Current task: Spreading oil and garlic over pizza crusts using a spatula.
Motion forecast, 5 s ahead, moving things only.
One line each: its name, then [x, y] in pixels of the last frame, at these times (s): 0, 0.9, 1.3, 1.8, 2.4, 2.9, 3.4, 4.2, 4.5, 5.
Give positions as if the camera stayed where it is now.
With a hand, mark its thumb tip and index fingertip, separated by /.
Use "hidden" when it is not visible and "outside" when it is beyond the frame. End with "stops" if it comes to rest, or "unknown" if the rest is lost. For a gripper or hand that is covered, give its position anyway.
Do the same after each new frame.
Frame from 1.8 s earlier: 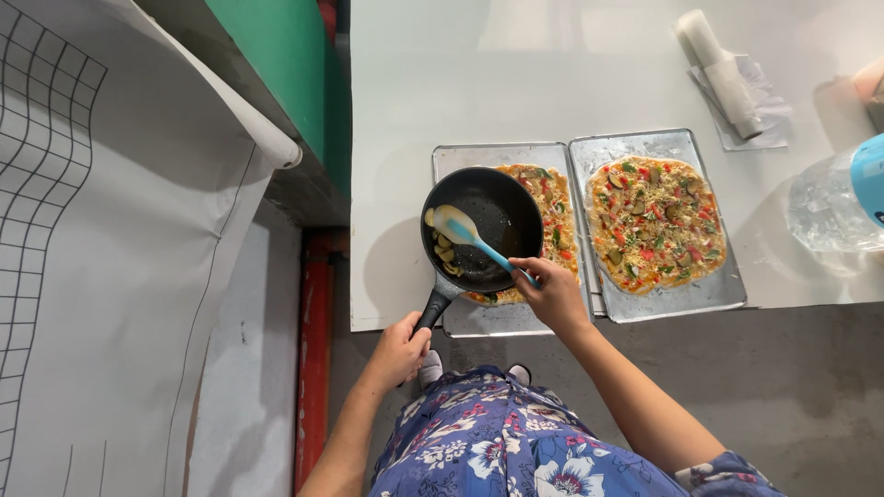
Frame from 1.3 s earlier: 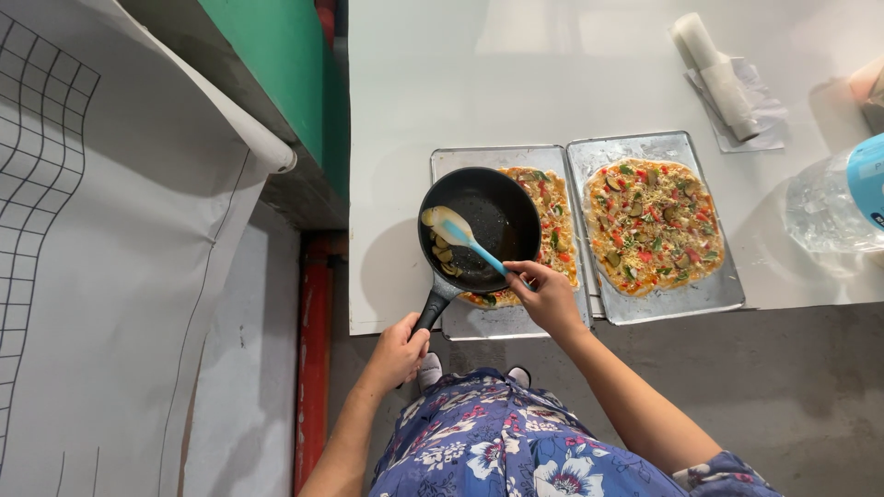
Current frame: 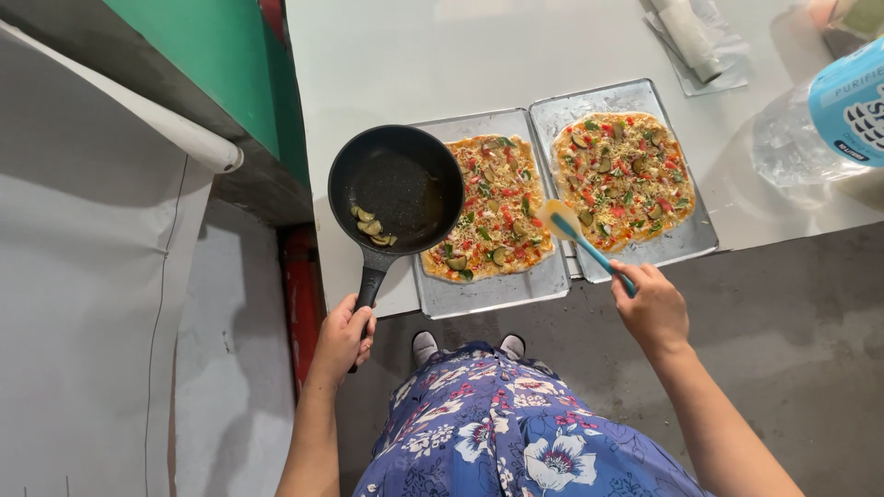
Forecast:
black frying pan: [395, 193] [458, 208] [455, 215] [455, 215] [406, 198] [377, 188] [384, 194] [414, 208] [416, 210] [360, 209]
blue-handled silicone spatula: [586, 244] [496, 230] [479, 237] [466, 240] [591, 265] [580, 275] [508, 227] [426, 221] [424, 216] [519, 184]
left hand: [370, 309]/[376, 308] [410, 316]/[410, 324] [407, 321]/[406, 329] [409, 321]/[408, 329] [375, 311]/[380, 308] [355, 307]/[361, 305] [363, 310]/[368, 309] [384, 320]/[384, 329] [385, 323]/[388, 328] [352, 324]/[356, 325]
right hand: [613, 279]/[613, 265] [531, 254]/[526, 242] [519, 257]/[514, 244] [507, 264]/[501, 252] [620, 300]/[622, 283] [608, 308]/[611, 296] [545, 261]/[545, 245] [462, 240]/[457, 226] [460, 236]/[454, 222] [547, 224]/[547, 211]

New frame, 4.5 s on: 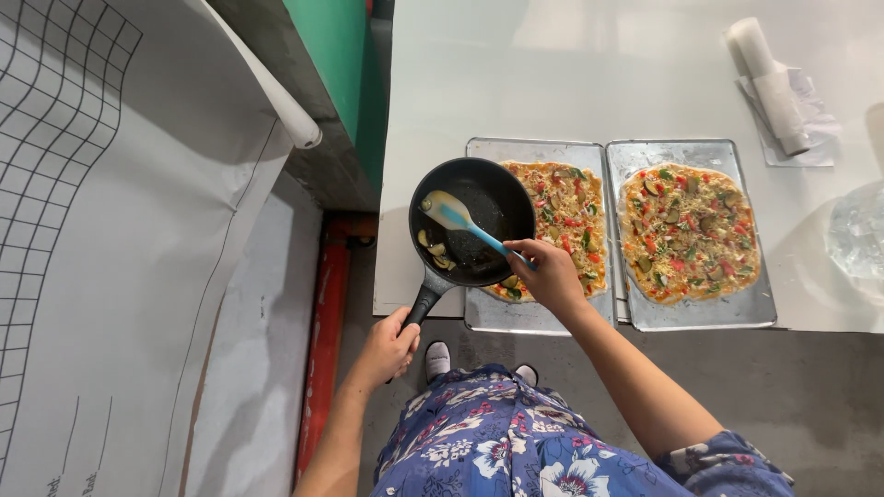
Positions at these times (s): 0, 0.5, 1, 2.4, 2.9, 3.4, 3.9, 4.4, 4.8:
black frying pan: [471, 225] [418, 212] [402, 206] [415, 201] [452, 213] stops
blue-handled silicone spatula: [478, 232] [571, 222] [535, 216] [575, 227] [493, 255] [478, 261] [480, 254] [476, 261] [462, 259]
left hand: [418, 326]/[418, 332] [385, 319]/[389, 322] [370, 316]/[376, 317] [371, 309]/[378, 309] [396, 312]/[397, 318] stops
right hand: [509, 259]/[505, 244] [591, 266]/[593, 253] [556, 253]/[554, 236] [590, 271]/[585, 263] [522, 286]/[518, 267] [508, 291]/[504, 273] [511, 288]/[507, 268] [506, 292]/[501, 273] [498, 292]/[493, 274]

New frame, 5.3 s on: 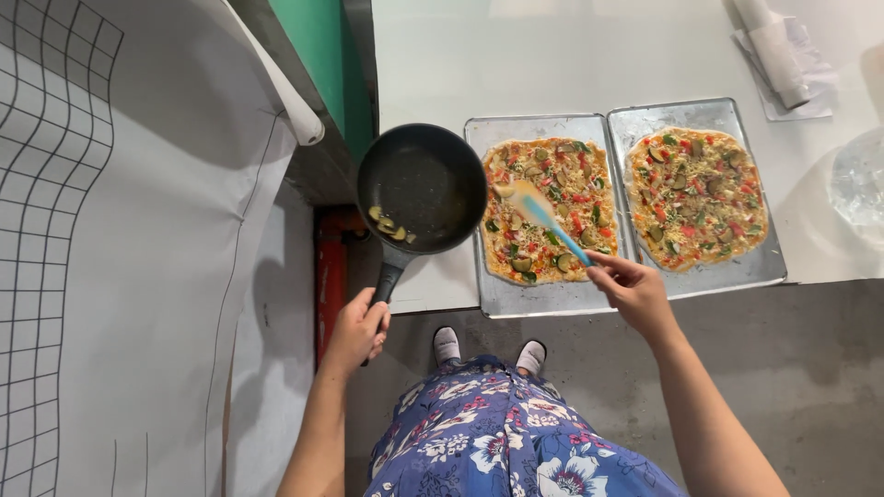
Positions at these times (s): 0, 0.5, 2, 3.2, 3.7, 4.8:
black frying pan: [421, 192] [407, 186] [593, 230] [623, 237] [588, 221] [535, 186]
blue-handled silicone spatula: [555, 229] [543, 236] [607, 259] [601, 283] [681, 264] [753, 259]
left hand: [385, 305]/[391, 305] [376, 303]/[383, 302] [510, 312]/[505, 317] [549, 326]/[546, 330] [525, 320]/[527, 316] [486, 300]/[488, 299]
right hand: [592, 274]/[586, 255] [568, 270]/[565, 249] [632, 295]/[631, 278] [627, 326]/[621, 311] [698, 315]/[700, 299] [764, 294]/[770, 282]

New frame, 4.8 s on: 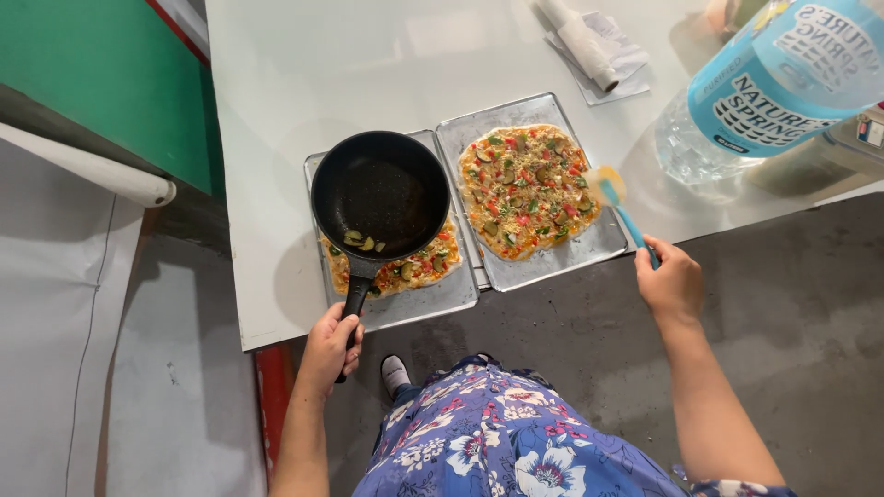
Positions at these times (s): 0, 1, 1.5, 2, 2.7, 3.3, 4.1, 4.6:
black frying pan: [380, 199] [409, 218] [403, 210] [398, 203] [324, 181] [322, 182] [334, 186] [333, 189]
blue-handled silicone spatula: [624, 217] [444, 252] [434, 261] [481, 228] [614, 188] [605, 210] [599, 238] [594, 236]
left hand: [355, 317]/[362, 314] [371, 326]/[374, 330] [368, 319]/[375, 316] [367, 313]/[375, 307] [317, 306]/[325, 303] [316, 305]/[325, 303] [323, 307]/[333, 304] [322, 311]/[330, 309]
right hand: [642, 249]/[647, 236] [488, 267]/[476, 252] [479, 281]/[470, 270] [528, 273]/[521, 256] [633, 228]/[634, 213] [630, 245]/[635, 234] [624, 267]/[626, 255] [617, 266]/[622, 256]

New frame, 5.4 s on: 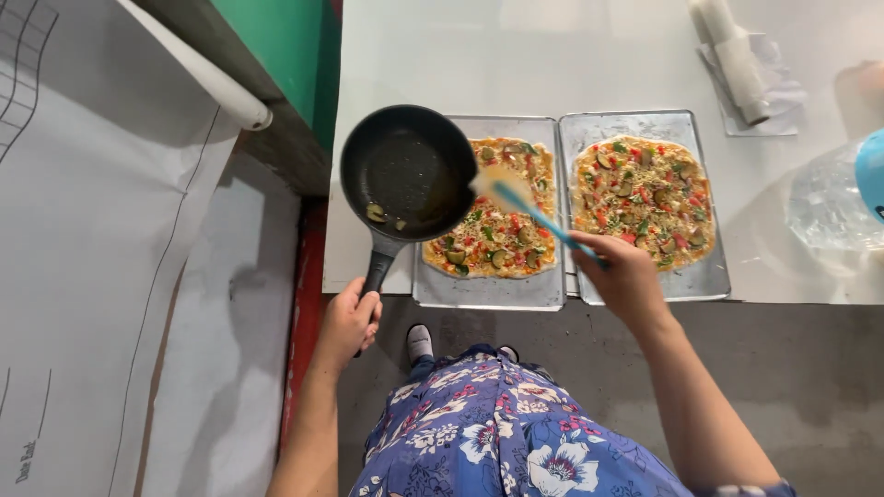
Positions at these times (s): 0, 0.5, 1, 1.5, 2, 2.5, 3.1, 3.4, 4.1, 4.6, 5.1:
black frying pan: [407, 177] [418, 197] [397, 200] [338, 172] [351, 183] [391, 188] [407, 200] [407, 199] [350, 172] [352, 177] [359, 178]
blue-handled silicone spatula: [535, 214] [443, 236] [458, 221] [561, 222] [545, 210] [488, 210] [428, 243] [427, 241] [545, 232] [576, 256] [545, 265]
left hand: [377, 295]/[380, 297] [379, 309]/[380, 316] [361, 313]/[366, 312] [321, 296]/[328, 295] [330, 303]/[334, 305] [356, 304]/[364, 301] [365, 310]/[367, 318] [365, 309]/[370, 312] [328, 293]/[335, 294] stops
right hand: [573, 255]/[570, 235] [481, 257]/[472, 243] [505, 259]/[496, 245] [588, 260]/[588, 244] [569, 244]/[570, 228] [524, 248]/[521, 228] [475, 265]/[465, 252] [473, 269]/[464, 256] [572, 267]/[573, 250] [606, 297]/[607, 280] [571, 296]/[570, 282]

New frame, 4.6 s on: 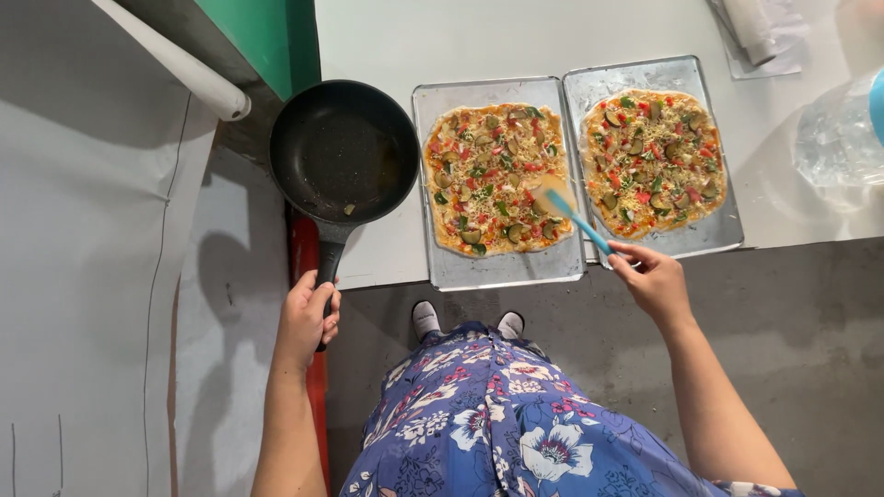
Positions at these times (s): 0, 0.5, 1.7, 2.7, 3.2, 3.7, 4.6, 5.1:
black frying pan: [344, 156] [352, 157] [457, 170] [444, 168] [443, 169] [433, 171] [352, 145] [354, 141]
blue-handled silicone spatula: [579, 221] [549, 233] [497, 228] [474, 229] [467, 229] [470, 224] [588, 200] [592, 205]
left hand: [331, 285]/[338, 283] [336, 283]/[344, 280] [404, 281]/[406, 282] [396, 283]/[395, 292] [393, 284]/[398, 288] [387, 285]/[389, 289] [333, 272]/[339, 274] [329, 266]/[335, 270]
right hand: [612, 260]/[612, 242] [578, 262]/[576, 248] [538, 255]/[529, 237] [527, 251]/[514, 238] [520, 252]/[507, 240] [519, 252]/[506, 238] [614, 242]/[611, 218] [615, 248]/[612, 220]

